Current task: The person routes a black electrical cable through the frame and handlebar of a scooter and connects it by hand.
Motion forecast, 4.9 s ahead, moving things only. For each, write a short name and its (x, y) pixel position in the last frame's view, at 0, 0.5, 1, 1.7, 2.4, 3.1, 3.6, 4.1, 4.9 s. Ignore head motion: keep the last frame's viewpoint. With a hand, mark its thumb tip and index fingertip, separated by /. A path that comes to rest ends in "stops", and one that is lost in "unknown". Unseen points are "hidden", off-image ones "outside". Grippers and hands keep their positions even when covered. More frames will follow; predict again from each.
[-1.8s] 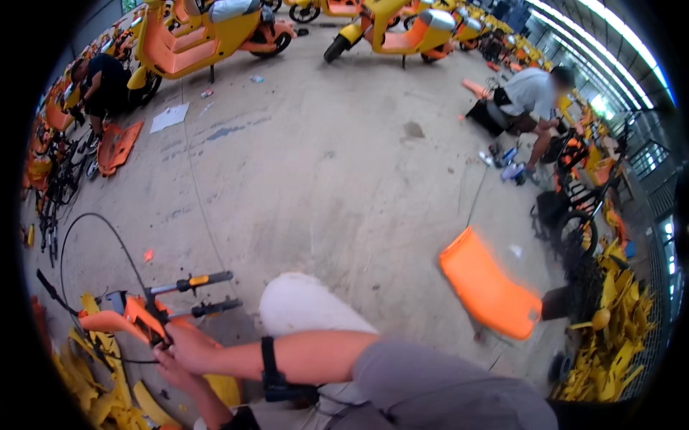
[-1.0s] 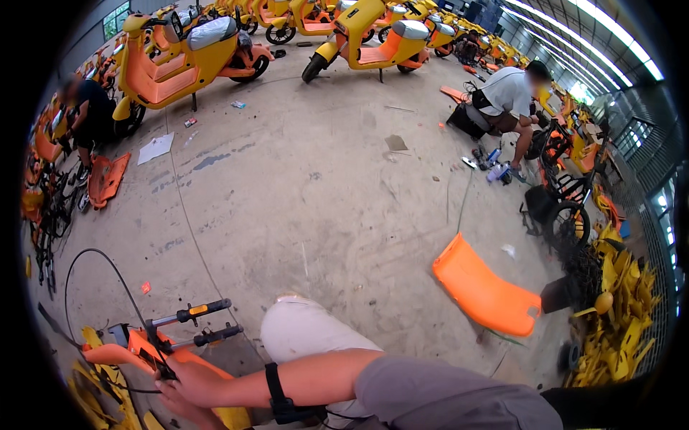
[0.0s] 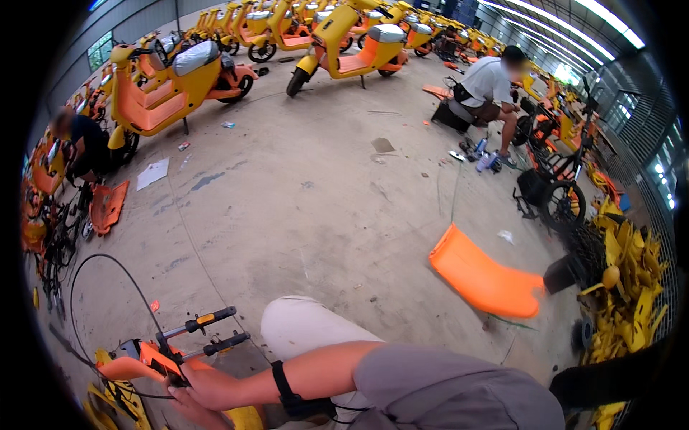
black looped cable: (97, 255) (101, 246) (87, 246) (90, 278) (77, 321) outside (92, 336) (85, 327) (74, 310)
left hand: (170, 389)/(171, 380) (169, 386)/(168, 375) (169, 391)/(166, 380) (180, 401)/(180, 392) (203, 401)/(191, 390) (211, 419)/(208, 418) (206, 405)/(202, 403) stops
right hand: (189, 389)/(191, 377) (186, 386)/(187, 372) (192, 392)/(189, 378) (200, 406)/(192, 392) (206, 397)/(202, 388) (212, 385)/(213, 383) (214, 382)/(216, 380) (210, 382)/(212, 379) (213, 386)/(215, 384)

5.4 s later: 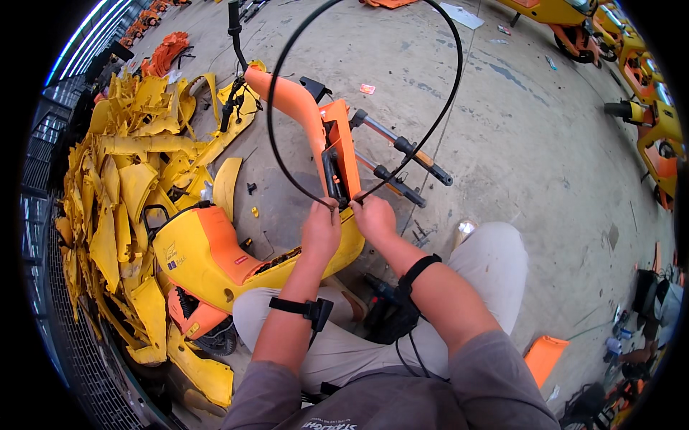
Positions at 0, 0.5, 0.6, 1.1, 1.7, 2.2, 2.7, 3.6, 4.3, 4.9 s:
black looped cable: (314, 16) (308, 2) (303, 2) (294, 21) (321, 59) (348, 55) (379, 48) (397, 97) (323, 101) (345, 123)
left hand: (335, 211)/(333, 206) (337, 210)/(336, 204) (336, 210)/(334, 205) (327, 210)/(328, 205) (319, 204)/(319, 202) (313, 195)/(313, 195) (301, 181)/(303, 183) (268, 172)/(266, 164) (248, 181)/(253, 178) (256, 199)/(263, 194)
right hand: (353, 203)/(355, 203) (350, 205)/(352, 203) (350, 205)/(351, 203) (347, 205)/(347, 210) (342, 205)/(343, 204) (351, 188)/(352, 193) (374, 173)/(376, 176) (436, 157)/(446, 146) (422, 160)/(423, 148) (445, 158)/(446, 150)

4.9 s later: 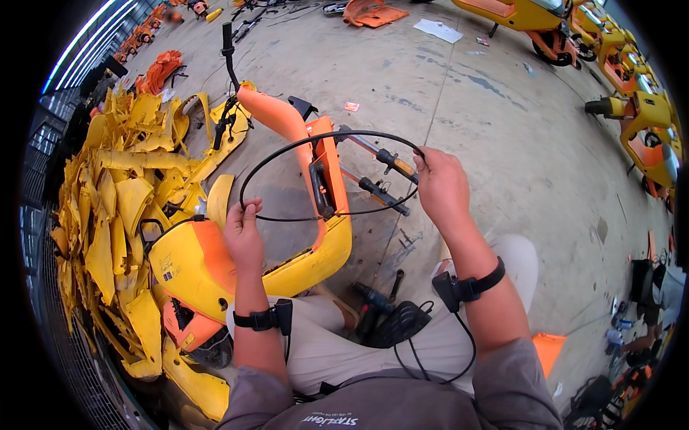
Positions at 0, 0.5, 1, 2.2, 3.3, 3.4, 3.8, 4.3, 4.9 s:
black looped cable: (328, 134) (312, 152) (314, 139) (363, 142) (421, 213) (426, 220) (427, 198) (364, 171) (326, 111)
left hand: (249, 206)/(255, 201) (244, 214)/(246, 213) (243, 208)/(243, 208) (279, 186)/(278, 181) (333, 207)/(307, 185) (342, 211)/(324, 190) (335, 195)/(331, 183) (262, 182)/(263, 175) (231, 197)/(233, 192)
right hand: (419, 161)/(420, 154) (402, 172)/(403, 168) (401, 166)/(402, 160) (437, 165)/(467, 138) (374, 271)/(388, 261) (366, 256)/(378, 251) (373, 229)/(375, 216) (382, 214)/(383, 175) (390, 191)/(387, 160)

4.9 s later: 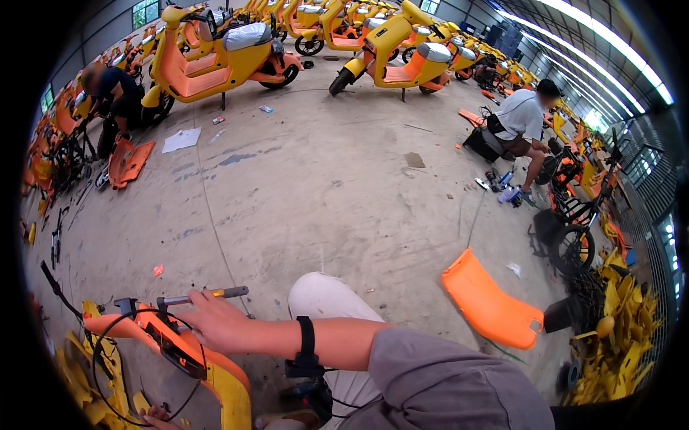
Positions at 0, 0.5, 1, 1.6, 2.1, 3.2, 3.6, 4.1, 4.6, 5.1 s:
black looped cable: (129, 313) (120, 319) (114, 329) (141, 324) (150, 318) (163, 327) (169, 329) (157, 334) (138, 342) (139, 351)
left hand: (145, 414)/(144, 409) (150, 413)/(150, 405) (145, 416)/(146, 409) (130, 401)/(121, 405) (128, 404)/(121, 401) (141, 400)/(136, 396) (148, 401)/(143, 396) (146, 403)/(143, 405) (136, 407)/(126, 409) (135, 398)/(129, 397)
right hand: (199, 337)/(180, 318) (199, 334)/(181, 311) (182, 339)/(166, 312) (181, 336)/(170, 321) (191, 335)/(177, 313) (206, 337)/(203, 322) (212, 331)/(206, 323) (201, 338)/(196, 328) (188, 335)/(167, 317) (184, 359)/(168, 353)

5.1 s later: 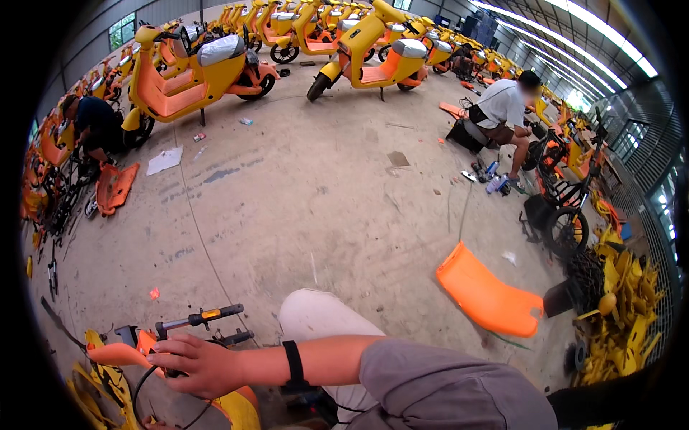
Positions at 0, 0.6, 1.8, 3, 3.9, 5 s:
black looped cable: (144, 377) (128, 358) (148, 376) (130, 383) (137, 329) (151, 337)
left hand: (146, 423)/(140, 423) (146, 419)/(134, 422) (209, 402)/(208, 416) (205, 399)/(202, 407) (200, 395)/(201, 408) (207, 397)/(206, 409)
right hand: (188, 382)/(172, 378) (185, 365)/(152, 333) (199, 366)/(164, 344) (201, 390)/(167, 360) (202, 342)/(182, 338) (230, 359)/(224, 345)

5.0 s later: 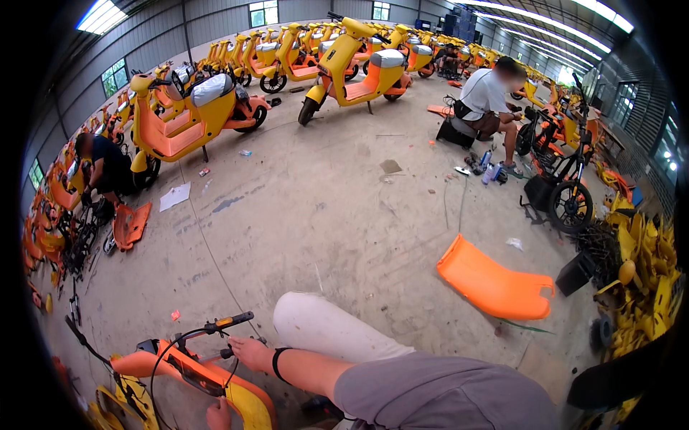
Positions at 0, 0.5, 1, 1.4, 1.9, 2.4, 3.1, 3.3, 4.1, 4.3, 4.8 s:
black looped cable: (170, 345) (173, 344) (172, 349) (173, 353) (175, 353) (167, 357) (157, 342) (129, 346) (110, 372) (134, 382) (142, 405)
left hand: (223, 399)/(222, 412) (220, 398)/(222, 407) (220, 395)/(223, 412) (221, 398)/(224, 414) (220, 397)/(230, 407) (221, 399)/(214, 407) (223, 404)/(216, 410) (223, 398)/(219, 405) (223, 402)/(223, 408) (226, 399)/(220, 405) (220, 395)/(215, 399)
right hand: (242, 362)/(236, 350) (245, 360)/(237, 351) (251, 364)/(243, 355) (263, 369)/(245, 356) (252, 369)/(240, 358) (239, 373)/(222, 362) (233, 366)/(234, 364) (228, 369)/(230, 368) (211, 370)/(213, 368) (210, 389)/(208, 385) (184, 412)/(185, 412)

